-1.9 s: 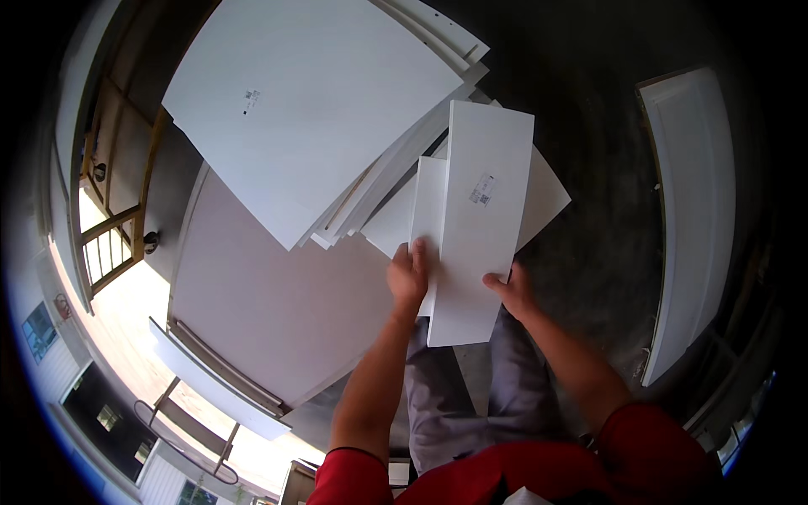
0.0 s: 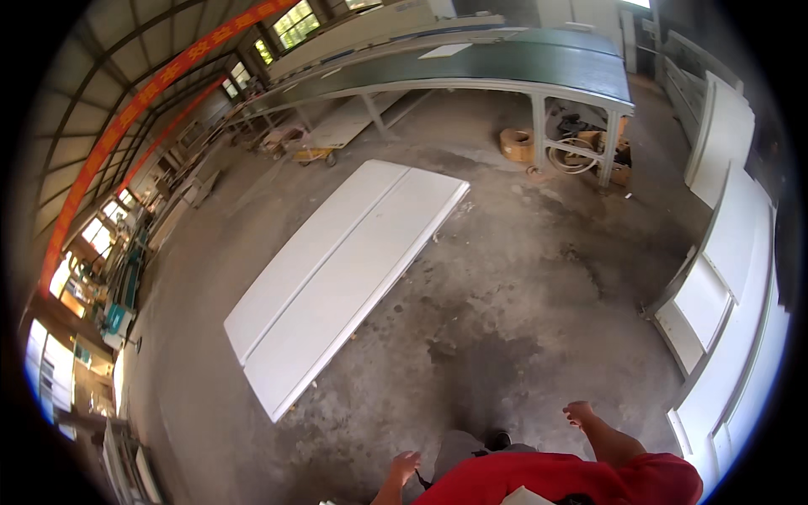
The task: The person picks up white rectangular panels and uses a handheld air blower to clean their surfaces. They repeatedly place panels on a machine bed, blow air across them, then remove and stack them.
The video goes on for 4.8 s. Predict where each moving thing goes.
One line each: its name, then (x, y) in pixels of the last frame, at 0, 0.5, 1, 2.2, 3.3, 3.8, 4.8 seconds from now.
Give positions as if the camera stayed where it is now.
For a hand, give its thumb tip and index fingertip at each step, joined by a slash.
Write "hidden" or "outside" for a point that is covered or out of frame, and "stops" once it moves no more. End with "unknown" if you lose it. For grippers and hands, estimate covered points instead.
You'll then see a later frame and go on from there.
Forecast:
stack of square white drilled panels: hidden hidden (680, 78) (680, 78) (680, 79) (673, 77) (667, 63)
left hand: (413, 456)/(410, 453) (505, 246)/(496, 246) (615, 170)/(612, 170) (628, 91)/(626, 95) (671, 77)/(670, 80) (670, 78)/(669, 83) (677, 68)/(680, 76)
right hand: (565, 417)/(565, 414) (604, 289)/(603, 291) (642, 215)/(640, 218) (668, 101)/(668, 105) (683, 89)/(685, 97) (674, 86)/(674, 91) (645, 64)/(648, 74)

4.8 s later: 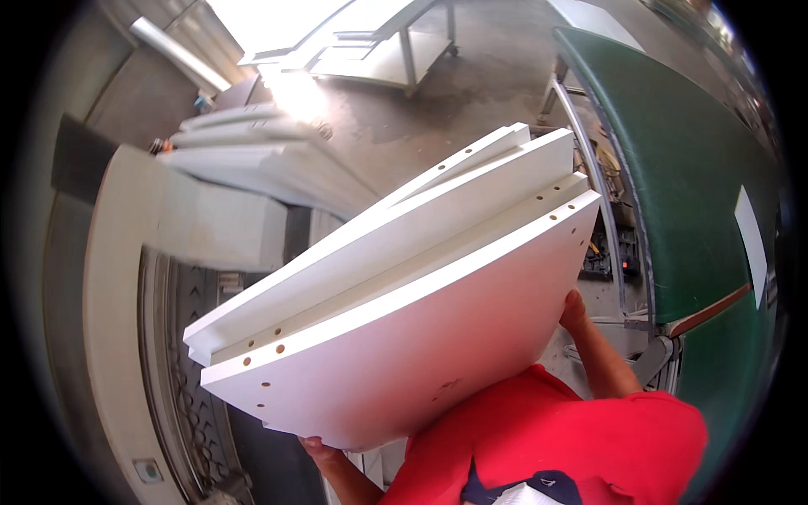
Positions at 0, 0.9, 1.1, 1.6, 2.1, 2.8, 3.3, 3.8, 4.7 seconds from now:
stack of square white drilled panels: (423, 316) outside outside outside outside outside outside outside outside
left hand: (309, 435)/(310, 394) outside/(478, 3) outside outside outside outside outside outside outside
right hand: (575, 293)/(539, 277) (615, 111)/(610, 107) (593, 61)/(586, 62) outside/(558, 3) outside outside outside outside outside

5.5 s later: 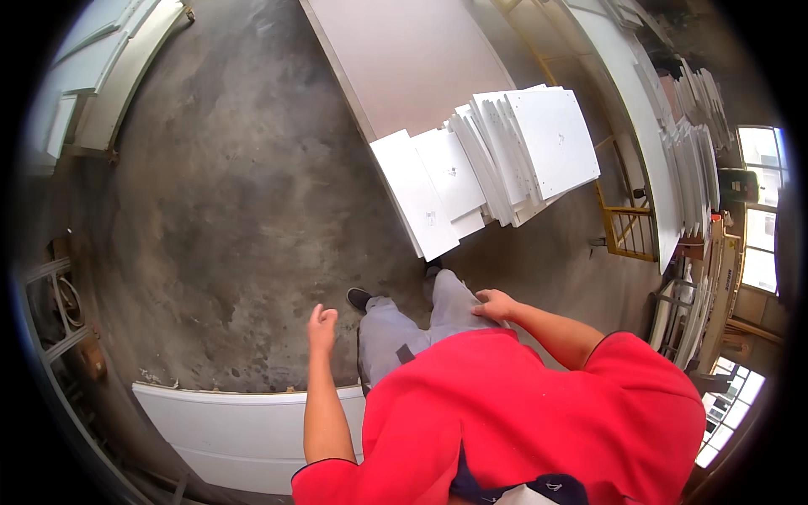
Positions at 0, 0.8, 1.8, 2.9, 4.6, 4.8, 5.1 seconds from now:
left hand: (333, 312)/(320, 306) (213, 356)/(218, 355) (45, 253)/(50, 258) unknown
right hand: (474, 306)/(479, 289) (100, 166)/(109, 158) (26, 197)/(28, 195) unknown

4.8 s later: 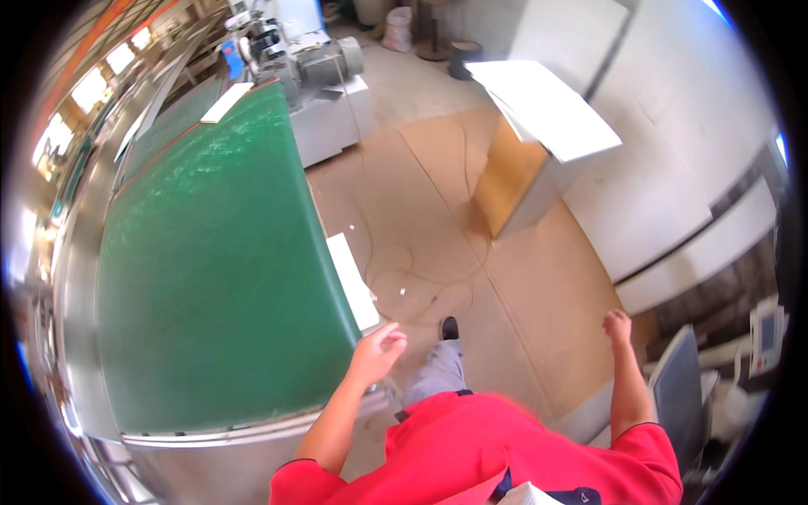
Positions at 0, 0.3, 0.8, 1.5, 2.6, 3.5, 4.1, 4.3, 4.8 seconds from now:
blue and black air blow gun: hidden hidden (338, 35) (338, 35) (444, 14) (611, 172) (625, 387) (570, 491) outside
small narrow white panel: (226, 102) (226, 102) (226, 102) (232, 120) hidden hidden hidden hidden hidden
large white drilled panel: (547, 107) (547, 107) (547, 107) (547, 107) (547, 107) (559, 123) (654, 292) (645, 405) outside
left hand: (404, 342)/(397, 325) (446, 201)/(436, 193) (360, 98)/(351, 100) (254, 100)/(238, 102) (401, 66)/(403, 65) (510, 68)/(508, 78) (651, 193)/(640, 198) (678, 305)/(670, 299) outside/(600, 504)
right hand: (607, 315)/(605, 314) (554, 246)/(551, 245) (448, 124)/(447, 127) (352, 42)/(360, 43) (434, 26)/(436, 28) (591, 174)/(588, 179) (618, 383)/(605, 375) (569, 485)/(560, 478) outside

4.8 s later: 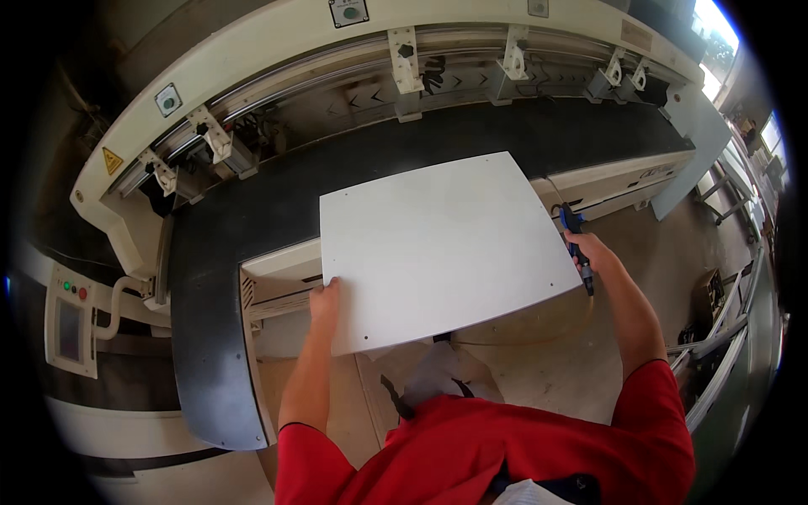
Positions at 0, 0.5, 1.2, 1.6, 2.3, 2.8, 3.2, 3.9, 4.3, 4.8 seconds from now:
blue and black air blow gun: (574, 234) (569, 176) (556, 130) (571, 60) (568, 162) (388, 219) (286, 301) outside hidden hidden
large white drilled panel: (444, 249) (464, 159) (463, 137) (464, 134) (417, 157) stops
left hand: (336, 280)/(338, 290) (458, 246)/(439, 208) (461, 217)/(464, 182) (462, 215)/(466, 179) (463, 227)/(455, 211) (457, 497)/(460, 498) outside outside outside unknown
right hand: (565, 230)/(571, 246) (563, 176)/(564, 188) (558, 129)/(549, 144) (572, 55)/(566, 70) (571, 144)/(565, 166) (378, 200)/(381, 224) (267, 287)/(281, 302) outside unknown

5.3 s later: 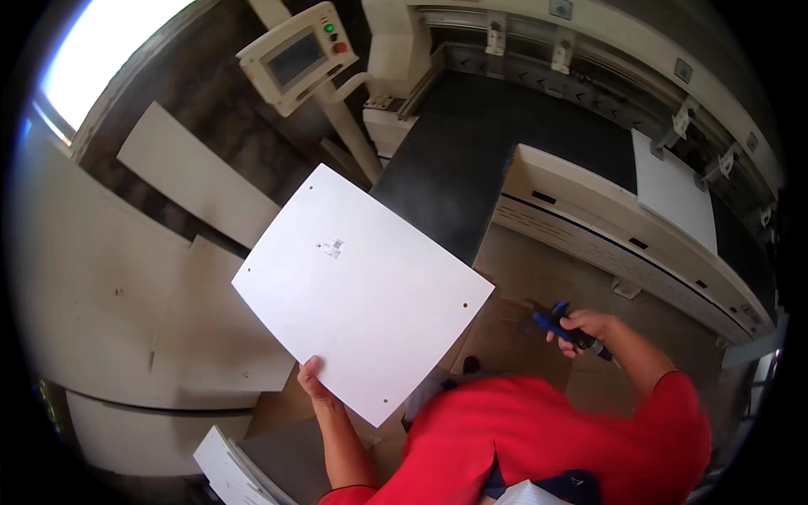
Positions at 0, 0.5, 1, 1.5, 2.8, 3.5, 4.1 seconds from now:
blue and black air blow gun: (559, 324) (682, 289) (661, 248) (613, 169) (615, 166) (678, 294) (685, 290)
large white drilled panel: (674, 192) (674, 192) (674, 192) (674, 192) (674, 192) (674, 192) (687, 208)
white drilled panel with label: (359, 290) (506, 152) (517, 132) (520, 112) stops
left hand: (314, 361)/(320, 334) (461, 159)/(466, 153) (474, 133)/(465, 121) (502, 168)/(518, 149) (495, 157)/(511, 139) (618, 204)/(608, 206) (650, 268)/(646, 266)
right hand: (562, 312)/(551, 333) (683, 281)/(675, 294) (661, 243)/(654, 256) (608, 169)/(605, 180) (612, 159)/(604, 169) (676, 293)/(672, 302) (690, 287)/(681, 291)

